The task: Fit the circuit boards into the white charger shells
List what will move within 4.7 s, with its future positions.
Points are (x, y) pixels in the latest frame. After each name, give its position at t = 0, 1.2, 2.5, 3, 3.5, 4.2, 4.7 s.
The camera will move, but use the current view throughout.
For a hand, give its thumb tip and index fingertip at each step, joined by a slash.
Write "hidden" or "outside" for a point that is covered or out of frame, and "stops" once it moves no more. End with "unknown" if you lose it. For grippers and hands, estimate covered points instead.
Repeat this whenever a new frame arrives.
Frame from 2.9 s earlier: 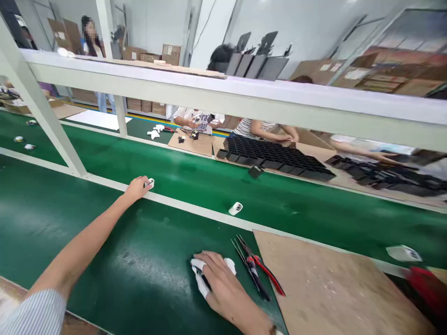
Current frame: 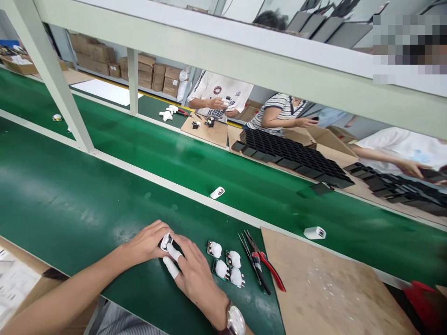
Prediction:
white charger shell: (166, 242) (189, 259) (210, 163) (226, 158) (226, 158) (226, 158) hidden
circuit board with white cap: (71, 129) (71, 129) (71, 129) (123, 142) hidden hidden hidden
left hand: (174, 252)/(174, 238) (166, 247)/(170, 248) (187, 171)/(187, 166) (129, 145)/(123, 138) (131, 136)/(121, 141) (163, 239)/(167, 219) outside
right hand: (171, 257)/(166, 246) (195, 252)/(189, 237) unknown

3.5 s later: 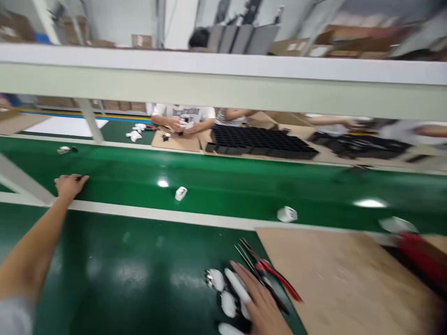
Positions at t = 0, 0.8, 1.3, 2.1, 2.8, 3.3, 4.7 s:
bunch of white charger shells: hidden hidden hidden outside outside outside (108, 263)
left hand: (96, 173)/(87, 180) (143, 307)/(145, 274) outside outside outside outside outside

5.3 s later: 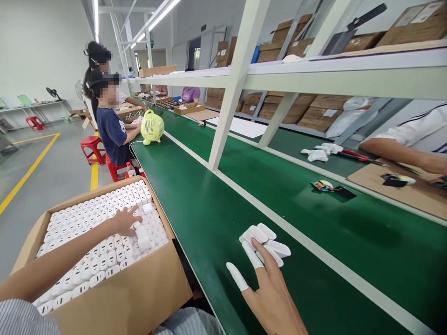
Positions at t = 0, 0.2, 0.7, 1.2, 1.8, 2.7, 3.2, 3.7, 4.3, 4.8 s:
bunch of white charger shells: (137, 218) (136, 221) (133, 218) (203, 226) (219, 211) (235, 218) stops
white charger shell: hidden hidden hidden hidden hidden (238, 251) (300, 307) (300, 310) (304, 311) (306, 331)
left hand: (131, 233)/(140, 222) (133, 234)/(140, 224) (130, 228)/(137, 217) (202, 228)/(211, 221) (213, 189)/(219, 189) (238, 255)/(241, 256) outside/(313, 309) (312, 334)/(321, 307) (303, 326)/(320, 303) outside
right hand: (236, 265)/(244, 242) (232, 265)/(237, 246) (229, 266)/(229, 253) (187, 239)/(205, 211) (220, 222)/(226, 208) outside outside outside outside outside

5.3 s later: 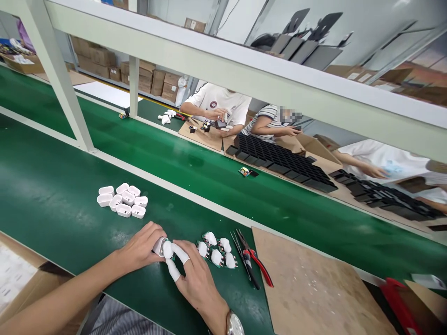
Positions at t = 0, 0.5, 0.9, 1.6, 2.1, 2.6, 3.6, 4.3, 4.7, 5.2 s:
white charger shell: (160, 246) (160, 246) (162, 243) (161, 240) (159, 240) (159, 238) (160, 239) (175, 238) (183, 165) (197, 174)
circuit board with white cap: (168, 249) (165, 250) (165, 247) (165, 247) (165, 247) (163, 243) (161, 243) hidden hidden hidden
circuit board with white cap: hidden hidden hidden hidden hidden hidden hidden (207, 248) (193, 246) (184, 241)
left hand: (168, 255)/(166, 240) (168, 256)/(167, 239) (168, 254)/(167, 238) (168, 251)/(167, 237) (169, 252)/(167, 239) (168, 253)/(166, 239) (164, 247)/(167, 240) (159, 245)/(161, 249) (173, 172)/(172, 174) (145, 213)/(144, 206)
right hand: (175, 259)/(171, 243) (177, 259)/(167, 251) (175, 257)/(167, 251) (181, 258)/(168, 251) (181, 259)/(169, 254) (166, 256)/(161, 244) (161, 249)/(159, 240) (213, 245)/(210, 233) (205, 259)/(194, 249) (188, 252)/(185, 233)

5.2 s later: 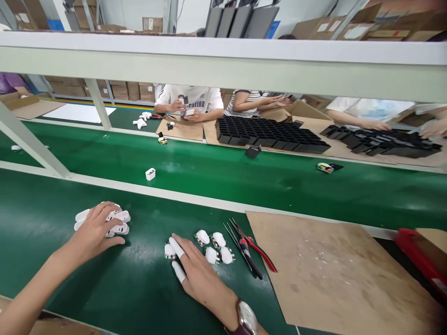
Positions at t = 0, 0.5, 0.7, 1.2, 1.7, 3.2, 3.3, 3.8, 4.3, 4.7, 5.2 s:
white charger shell: (119, 218) (136, 265) (131, 264) (126, 256) (125, 255) (149, 185) (141, 178) (143, 193) stops
circuit board with white cap: (170, 250) (169, 256) (170, 259) (163, 253) (158, 253) hidden hidden hidden hidden hidden hidden
white charger shell: hidden (122, 218) (122, 218) (122, 218) (122, 218) (122, 218) (122, 218) (123, 218) (155, 243) (150, 251) (154, 252)
circuit board with white cap: hidden hidden hidden hidden hidden (189, 238) (177, 240) (174, 244) (177, 255) (162, 254) (160, 257)
left hand: (124, 231)/(122, 224) (158, 259)/(157, 242) (154, 265)/(160, 232) (152, 256)/(160, 241) (152, 259)/(158, 233) (153, 189)/(155, 191) (151, 178)/(151, 178) (123, 225)/(121, 228) (159, 260)/(157, 234) (155, 263)/(159, 246) (157, 259)/(164, 241)
right hand: (177, 261)/(170, 241) (174, 262)/(166, 245) (176, 264)/(168, 250) (171, 262)/(164, 248) (172, 260)/(158, 252) (190, 243)/(190, 240) (178, 246)/(181, 240) (184, 254)/(171, 241) (181, 261)/(179, 245) (168, 259)/(166, 244) (167, 265)/(160, 250)

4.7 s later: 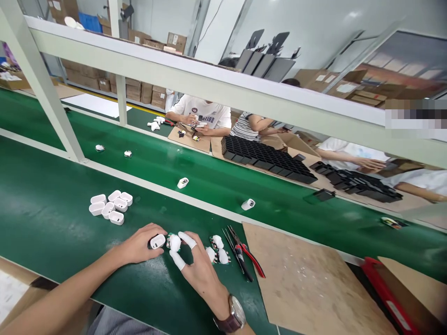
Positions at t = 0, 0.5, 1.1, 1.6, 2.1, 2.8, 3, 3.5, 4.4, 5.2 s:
white charger shell: (157, 241) (161, 243) (163, 238) (163, 240) (164, 242) (163, 243) (166, 245) (164, 238) stops
circuit board with white cap: (128, 154) (128, 154) (128, 154) (128, 154) (128, 154) (128, 154) (158, 155) (177, 188) (201, 238) (201, 238)
circuit board with white cap: (99, 148) (99, 148) (99, 148) (99, 148) (99, 148) (99, 148) (99, 148) (168, 185) (189, 231) (189, 231)
left hand: (161, 252)/(167, 237) (164, 249)/(173, 234) (164, 247)/(172, 233) (161, 245)/(170, 226) (164, 247)/(171, 227) (163, 250)/(173, 234) (170, 253)/(177, 233) (164, 243)/(173, 228) (163, 250)/(171, 230) (163, 247)/(167, 228)
right hand: (179, 248)/(179, 235) (177, 253)/(174, 239) (182, 253)/(178, 239) (181, 251)/(173, 242) (184, 250)/(174, 250) (172, 181)/(182, 169) (157, 171)/(164, 162) (174, 203)/(175, 196) (178, 257)/(176, 241) (169, 252)/(164, 238)

